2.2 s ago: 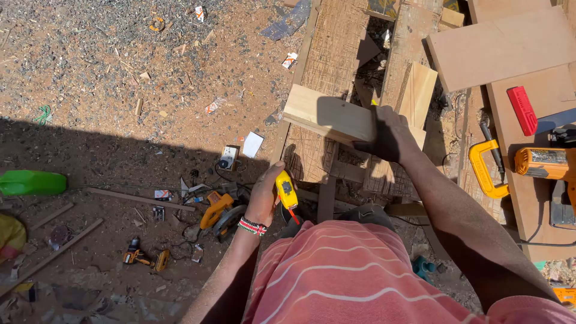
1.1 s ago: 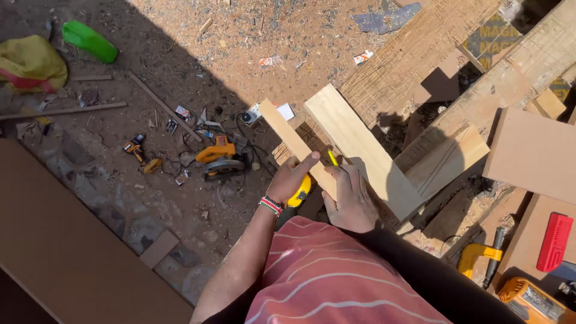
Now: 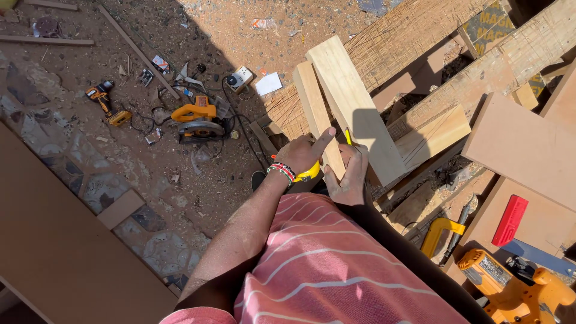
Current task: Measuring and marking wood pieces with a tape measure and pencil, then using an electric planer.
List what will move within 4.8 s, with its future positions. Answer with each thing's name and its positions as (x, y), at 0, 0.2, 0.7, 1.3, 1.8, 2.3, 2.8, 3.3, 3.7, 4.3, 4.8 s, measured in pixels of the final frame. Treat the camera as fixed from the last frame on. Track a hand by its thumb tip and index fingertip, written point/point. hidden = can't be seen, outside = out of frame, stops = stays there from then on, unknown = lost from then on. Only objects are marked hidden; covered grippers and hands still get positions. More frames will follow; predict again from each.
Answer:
yellow tape measure: (308, 172) (307, 171) (320, 152) (325, 195) (365, 175) (492, 94) (511, 77) (498, 81) stops
yellow pencil: (348, 137) (357, 136) (363, 145) (347, 166) (414, 159) hidden hidden hidden hidden (398, 170) (392, 175)
pale pine plank: (320, 124) (322, 125) (322, 134) (322, 134) (322, 134) (322, 134) (322, 134) (322, 134) (324, 132) (326, 154) (325, 166)
brown MDF panel: (527, 148) (527, 148) (527, 148) (527, 148) (527, 148) (527, 148) (548, 157) outside (433, 117) (354, 119) (348, 117)
left hand: (334, 131)/(319, 165) (329, 127)/(322, 161) (322, 140)/(328, 129) (339, 201)/(332, 193) (383, 177)/(393, 170) (507, 106)/(503, 98) (517, 92)/(517, 77) (460, 71)/(457, 63) (337, 138)/(300, 105) (320, 130)/(307, 103) (315, 133)/(309, 108)
right hand: (328, 163)/(340, 147) (335, 167)/(349, 145) (375, 152)/(360, 146) (351, 192)/(338, 183) (407, 176)/(396, 170) (501, 177)/(492, 170) (540, 153)/(532, 159) (541, 172)/(542, 176) (442, 198)/(440, 189) (372, 206)/(378, 187) (365, 211)/(372, 196)

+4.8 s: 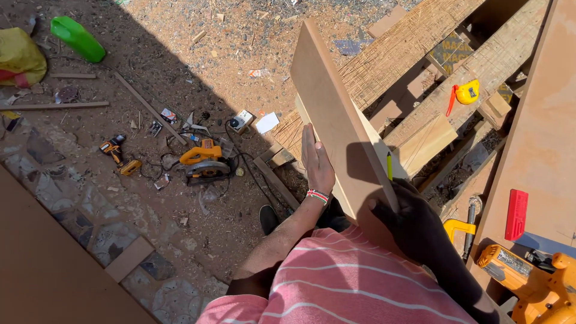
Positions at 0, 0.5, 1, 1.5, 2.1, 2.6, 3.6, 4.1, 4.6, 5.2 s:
pale pine plank: (329, 176) (334, 182) (334, 179) (333, 181) (332, 181) (331, 181) (321, 161) (308, 117) stops
brown MDF panel: (344, 131) (341, 128) (340, 126) (340, 127) (338, 130) (336, 130) (340, 134) (323, 107) (335, 124) (335, 130)
left hand: (317, 143)/(310, 124) (315, 142)/(309, 123) (318, 142)/(311, 123) (316, 141)/(310, 121) (316, 140)/(310, 121) (315, 141)/(310, 123) (328, 165)/(309, 119) (386, 179)/(401, 140) (391, 165)/(375, 168) (384, 168)/(374, 168)
right hand: (372, 201)/(376, 189) (366, 202)/(374, 190) (365, 200)/(374, 187) (368, 200)/(374, 188) (368, 202)/(373, 191) (365, 204)/(373, 187) (368, 203)/(373, 188) (372, 205)/(380, 200) (360, 198)/(370, 185) (369, 206)/(372, 190)

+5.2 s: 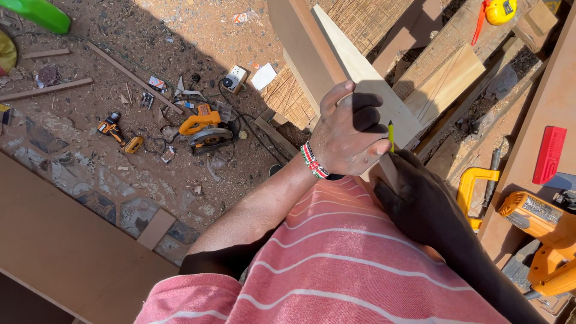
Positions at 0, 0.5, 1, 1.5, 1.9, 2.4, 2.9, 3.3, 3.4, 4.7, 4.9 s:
yellow pencil: (391, 136) (441, 103) (348, 32) (301, 36) (316, 55) (361, 139) hidden hidden hidden hidden hidden
brown MDF panel: (331, 90) (340, 103) (342, 95) (345, 94) (348, 92) (345, 94) (362, 86) (354, 93) (349, 93) (346, 104) (348, 102)
left hand: (389, 144)/(378, 141) (384, 140)/(379, 137) (389, 148)/(376, 143) (387, 150)/(373, 144) (392, 146)/(376, 144) (387, 156)/(375, 145) (393, 134)/(388, 126) (400, 145)/(380, 134) (397, 151)/(374, 137) (391, 151)/(373, 143) (391, 153)/(373, 139)
right hand: (374, 184)/(379, 161) (443, 130)/(429, 131) (364, 29)/(354, 4) (320, 30)/(315, 41) (336, 47)/(335, 65) (382, 150)/(388, 154) (401, 204)/(405, 207) (385, 166)/(383, 166) (377, 157)/(375, 160) (342, 40)/(335, 55) (340, 53)/(335, 66)

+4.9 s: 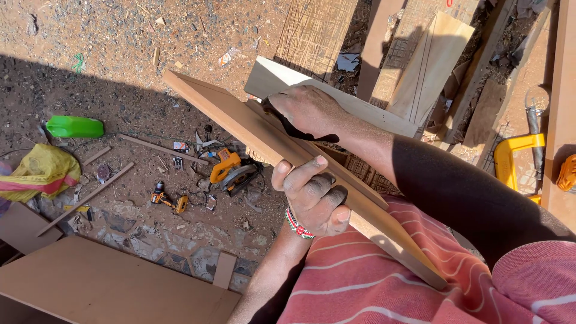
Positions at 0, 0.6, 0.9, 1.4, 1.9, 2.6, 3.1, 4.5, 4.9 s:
pale pine plank: (320, 151) (320, 151) (320, 151) (320, 151) (320, 151) (320, 151) (320, 151) (289, 105) outside
brown MDF panel: (299, 167) (300, 167) (299, 164) (296, 164) (299, 162) (300, 161) (299, 160) outside outside
left hand: (353, 212)/(342, 188) (340, 183)/(349, 186) (349, 183)/(346, 188) (359, 187)/(341, 192) (352, 207)/(343, 193) (348, 219)/(339, 192) (351, 212)/(339, 197) (285, 128)/(268, 120) outside/(358, 27)
right hand: (287, 103)/(289, 116) (321, 131)/(323, 135) (362, 158)/(360, 159) (377, 184)/(380, 185) (390, 201)/(411, 209) (368, 184)/(377, 195) (423, 215)/(418, 218) outside outside

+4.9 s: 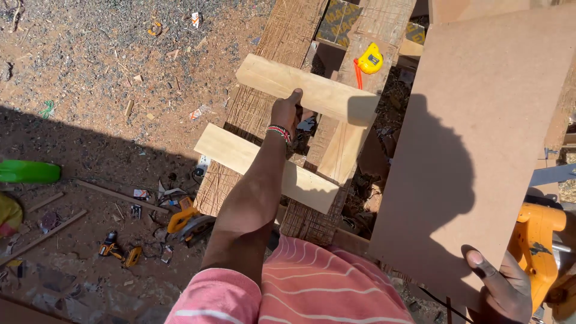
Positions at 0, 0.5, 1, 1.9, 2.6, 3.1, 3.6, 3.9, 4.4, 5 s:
yellow pencil: hidden hidden hidden hidden hidden (304, 232) (282, 235) stops
pale pine plank: (306, 89) (301, 100) stops
pale pine plank: (266, 168) (264, 166) (248, 173) (238, 202) (245, 211) (226, 214) (197, 213) (189, 211) (185, 211) (197, 210)
brown MDF panel: (472, 153) (464, 143) (407, 151) (318, 160) (267, 180) (232, 193) (217, 202) stops
left hand: (301, 89)/(289, 109) (278, 195)/(289, 148) (238, 176)/(262, 162) (235, 205)/(248, 198) (243, 218)/(246, 197) (216, 213)/(206, 197) (210, 218)/(209, 201) (210, 218)/(207, 200) (205, 220)/(207, 200) (212, 216)/(210, 198)
right hand: (471, 251)/(465, 242) (463, 247)/(462, 238) (424, 257)/(425, 230) (366, 256)/(367, 233) (330, 257)/(331, 236) (300, 267)/(304, 238) (287, 275)/(287, 246) (287, 275)/(288, 243) (285, 273)/(284, 243) (283, 274)/(282, 245)

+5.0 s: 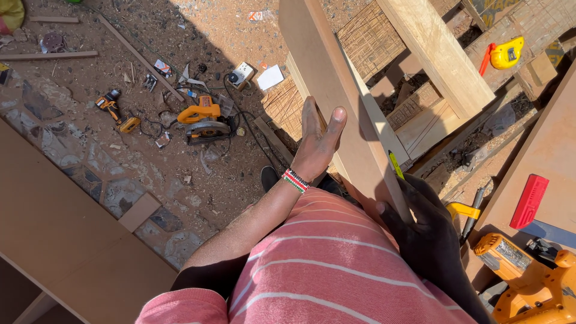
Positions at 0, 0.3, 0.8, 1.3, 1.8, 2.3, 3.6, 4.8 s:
yellow pencil: (396, 166) (396, 167) (394, 167) (394, 169) (394, 168) (393, 169) (395, 165) (334, 44)
pale pine plank: (311, 101) (311, 102) (318, 116) (337, 163) (330, 142) (329, 145) hidden (411, 98)
brown MDF panel: (342, 103) (342, 104) (344, 104) (346, 113) (345, 104) (348, 111) (358, 88) (388, 98)
left hand: (340, 113)/(310, 99) (340, 114)/(310, 99) (338, 116)/(311, 101) (381, 71)/(313, 11) (324, 80)/(301, 72) (336, 71)/(300, 60) (361, 59)/(353, 12) (384, 62)/(362, 5)
right hand: (382, 204)/(388, 178) (382, 205)/(389, 177) (383, 205)/(389, 179) (384, 206)/(386, 191) (384, 206)/(389, 183) (381, 208)/(387, 183) (383, 202)/(376, 193) (342, 49)/(331, 43)

